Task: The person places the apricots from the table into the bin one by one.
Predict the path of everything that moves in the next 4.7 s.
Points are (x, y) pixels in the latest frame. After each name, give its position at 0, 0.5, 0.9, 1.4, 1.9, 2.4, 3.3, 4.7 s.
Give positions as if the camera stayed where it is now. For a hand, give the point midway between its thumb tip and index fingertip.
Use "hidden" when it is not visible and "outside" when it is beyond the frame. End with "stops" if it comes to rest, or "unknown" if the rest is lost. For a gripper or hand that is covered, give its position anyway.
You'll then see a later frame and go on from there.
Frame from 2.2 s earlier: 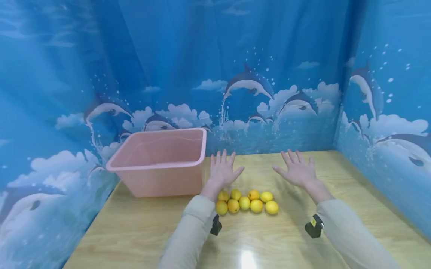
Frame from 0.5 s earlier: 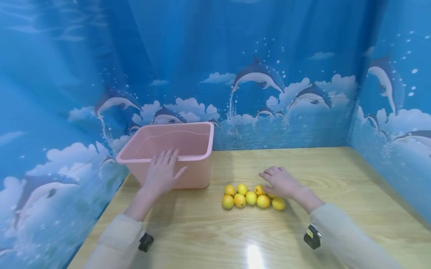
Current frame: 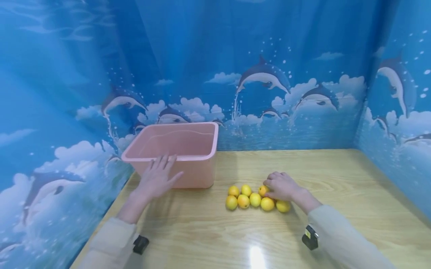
yellow-orange apricot: (264, 191) (263, 190) (263, 190) (266, 187) (268, 187) (269, 184) (254, 164) (208, 144)
right hand: (264, 190) (262, 189) (261, 190) (263, 185) (265, 187) (266, 186) (251, 167) (205, 147)

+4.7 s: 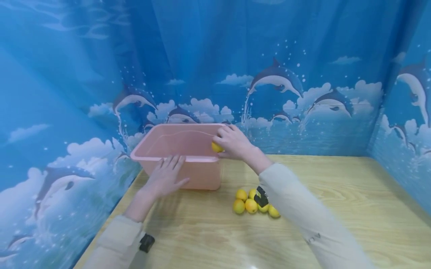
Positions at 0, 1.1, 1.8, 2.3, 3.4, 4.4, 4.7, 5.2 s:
yellow-orange apricot: (218, 146) hidden (212, 156) stops
yellow apricot: (290, 201) (290, 201) (290, 201) (290, 201) (290, 201) (283, 187) (276, 183) (267, 175)
right hand: (214, 149) (216, 156) (247, 177) (268, 184) (290, 197) (282, 189) (275, 185) (266, 176)

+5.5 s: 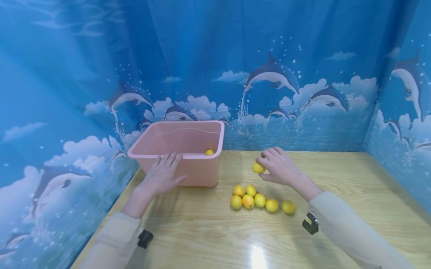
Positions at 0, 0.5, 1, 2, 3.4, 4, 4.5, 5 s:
yellow apricot: (259, 167) (249, 159) (232, 150) (205, 145) hidden hidden hidden hidden
right hand: (258, 169) (247, 161) (231, 152) (205, 146) (233, 186) (234, 201) stops

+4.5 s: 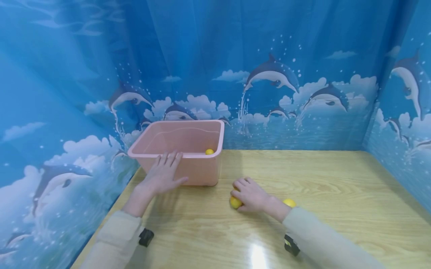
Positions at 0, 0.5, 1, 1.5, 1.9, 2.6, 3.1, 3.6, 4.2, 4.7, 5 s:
yellow apricot: (236, 202) (235, 200) (236, 193) (236, 184) (234, 171) (226, 154) (215, 148) (208, 146) hidden hidden hidden
right hand: (235, 202) (234, 201) (233, 195) (233, 187) (231, 174) (223, 157) (213, 150) (205, 149) (205, 146) (216, 144) (223, 150)

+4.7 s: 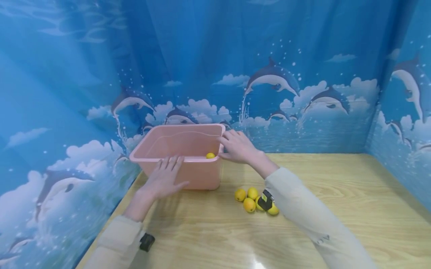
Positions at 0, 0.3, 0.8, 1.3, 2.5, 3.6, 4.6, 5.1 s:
yellow-orange apricot: (240, 195) (240, 195) (240, 195) (240, 195) (239, 195) (239, 189) (235, 159) (226, 147)
right hand: (216, 148) (224, 153) (234, 171) (236, 186) (238, 196) (237, 189) (232, 161) (223, 150)

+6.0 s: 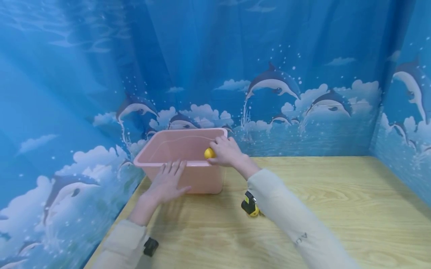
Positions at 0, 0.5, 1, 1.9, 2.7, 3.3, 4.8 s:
yellow-orange apricot: (253, 211) (253, 211) (253, 211) (253, 211) (252, 208) (251, 208) (233, 159)
right hand: (208, 155) (209, 154) (221, 164) (245, 196) (253, 209) (252, 210) (232, 160)

